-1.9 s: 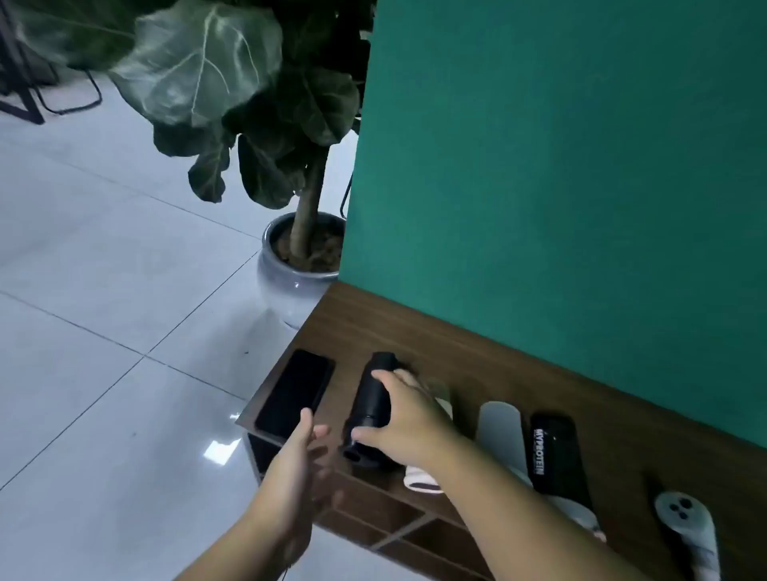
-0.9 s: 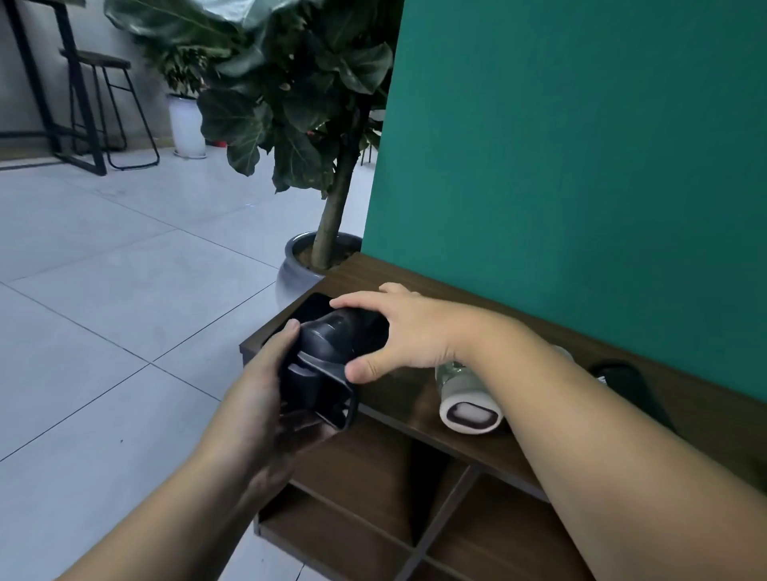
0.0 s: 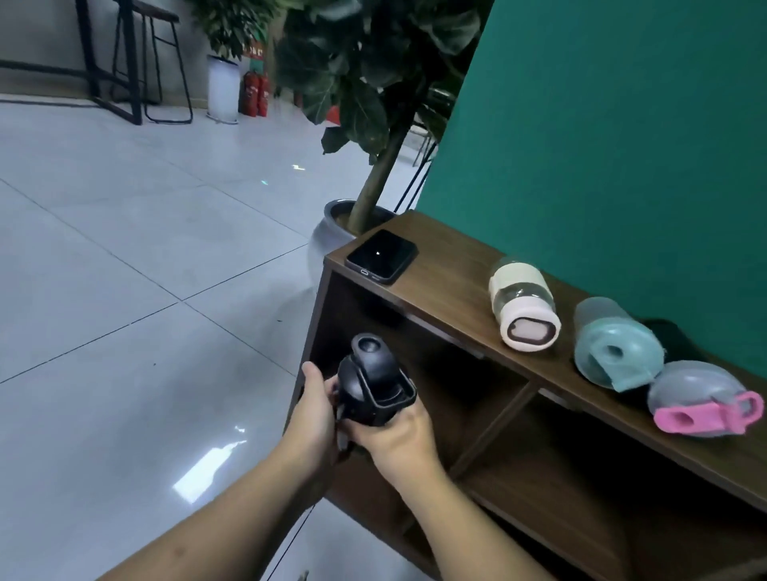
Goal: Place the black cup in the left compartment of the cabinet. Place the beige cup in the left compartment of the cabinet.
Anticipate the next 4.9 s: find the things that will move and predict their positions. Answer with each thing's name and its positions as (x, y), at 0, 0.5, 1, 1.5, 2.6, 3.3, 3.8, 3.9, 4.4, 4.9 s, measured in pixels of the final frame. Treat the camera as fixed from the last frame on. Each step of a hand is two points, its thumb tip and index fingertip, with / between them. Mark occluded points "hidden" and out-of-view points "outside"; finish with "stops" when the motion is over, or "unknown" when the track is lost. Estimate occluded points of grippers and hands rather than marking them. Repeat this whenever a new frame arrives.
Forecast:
black shaker cup: (373, 385) (377, 355) (374, 343) (378, 341) (372, 355) stops
glass cup with beige sleeve: (523, 304) (523, 304) (523, 304) (523, 304) (508, 292) (414, 408) (427, 382) (428, 382) (425, 380) (433, 383)
light blue shaker cup: (612, 344) (612, 344) (612, 344) (612, 344) (612, 344) (612, 344) (612, 344) (612, 344) (612, 344) (601, 333)
left hand: (311, 361)/(368, 377) (321, 356)/(357, 364) (316, 351)/(353, 356) (326, 347)/(356, 355) (454, 302)/(473, 326) (379, 401)/(384, 410) (379, 369)/(413, 389) (381, 368)/(416, 390) (395, 375)/(421, 400) (510, 370)/(558, 406)
right hand: (337, 427)/(372, 389) (349, 369)/(383, 362) (342, 353)/(381, 349) (347, 354)/(390, 358) (516, 313)/(542, 277) (411, 396)/(444, 365) (426, 359)/(444, 362) (426, 360)/(443, 363) (415, 367)/(439, 353) (598, 351)/(651, 308)

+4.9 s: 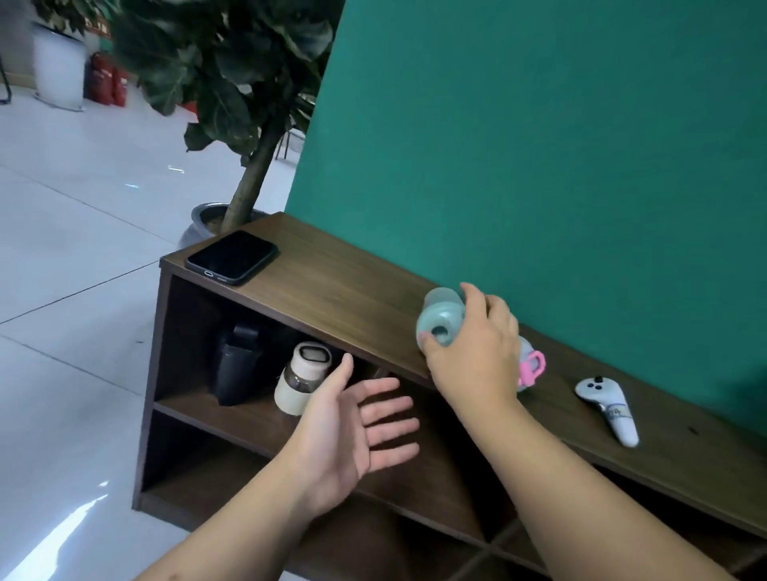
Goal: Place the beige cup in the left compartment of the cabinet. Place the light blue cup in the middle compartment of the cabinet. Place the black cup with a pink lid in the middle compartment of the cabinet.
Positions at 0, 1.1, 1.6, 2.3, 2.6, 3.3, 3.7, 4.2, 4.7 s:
light blue shaker cup: (441, 319) (435, 481) (427, 441) (401, 415) (408, 411) (398, 420) stops
black shaker with pink and grey lid: (526, 364) (526, 364) (526, 364) (526, 364) (526, 364) (490, 350) (493, 343) (540, 519) (488, 499)
left hand: (351, 357)/(398, 385) (405, 473)/(409, 492) (394, 455)/(396, 463) (375, 433)/(386, 435) (388, 430)/(399, 429) (431, 370)/(473, 387) (447, 362)/(479, 382) (499, 470)/(493, 473) (455, 476)/(466, 494)
right hand: (426, 332)/(464, 291) (443, 524)/(465, 442) (416, 469)/(449, 421) (389, 434)/(418, 398) (393, 442)/(425, 401) (505, 396)/(485, 325) (495, 379)/(501, 320) (549, 566)/(544, 482) (462, 514)/(503, 464)

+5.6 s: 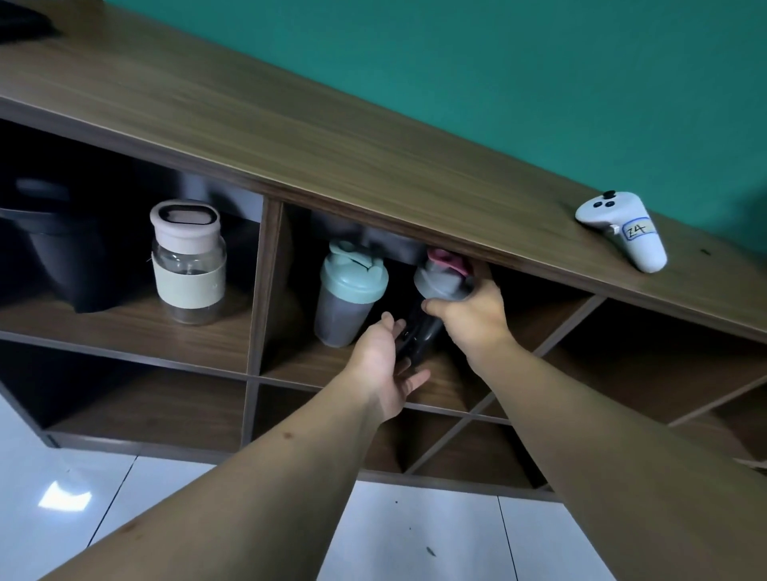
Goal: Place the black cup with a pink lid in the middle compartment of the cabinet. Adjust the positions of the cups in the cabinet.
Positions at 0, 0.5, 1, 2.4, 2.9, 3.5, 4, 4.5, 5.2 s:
black shaker cup: (66, 249) (66, 249) (66, 249) (66, 249) (66, 249) (66, 249) (90, 239) (106, 234) (116, 235)
left hand: (385, 314)/(402, 321) (389, 301)/(406, 315) (392, 306)/(420, 322) (206, 367)/(230, 393) (136, 259)/(182, 265) (136, 254)/(168, 261) outside/(18, 257) outside/(56, 225) outside/(83, 239)
right hand: (417, 306)/(446, 284) (412, 370)/(447, 333) (408, 357)/(445, 316) (221, 395)/(197, 399) (155, 300)/(235, 265) (161, 324)/(203, 264) (85, 322)/(117, 274) (60, 292)/(113, 233) (87, 306)/(131, 261)

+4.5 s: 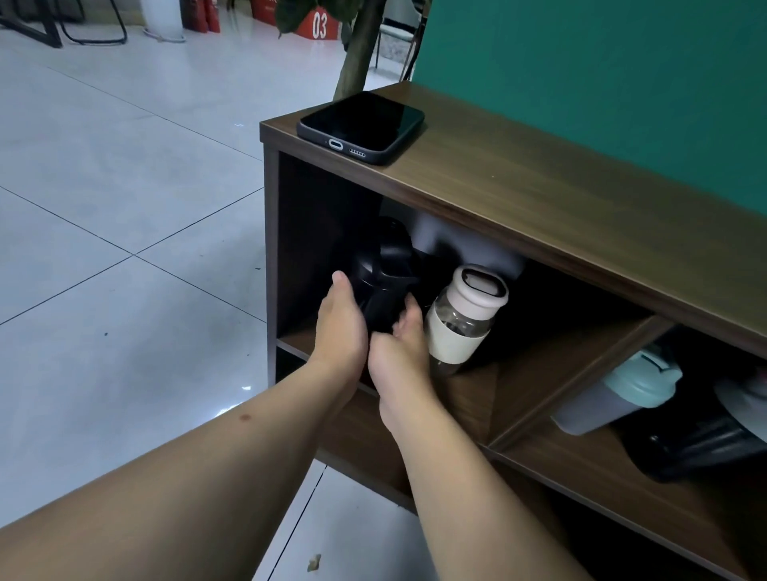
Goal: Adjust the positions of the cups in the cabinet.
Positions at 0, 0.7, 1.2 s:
left hand: (338, 269)/(372, 279) (343, 280)/(380, 290) (339, 285)/(379, 295)
right hand: (362, 336)/(397, 285) (377, 351)/(404, 312) (372, 340)/(403, 300)

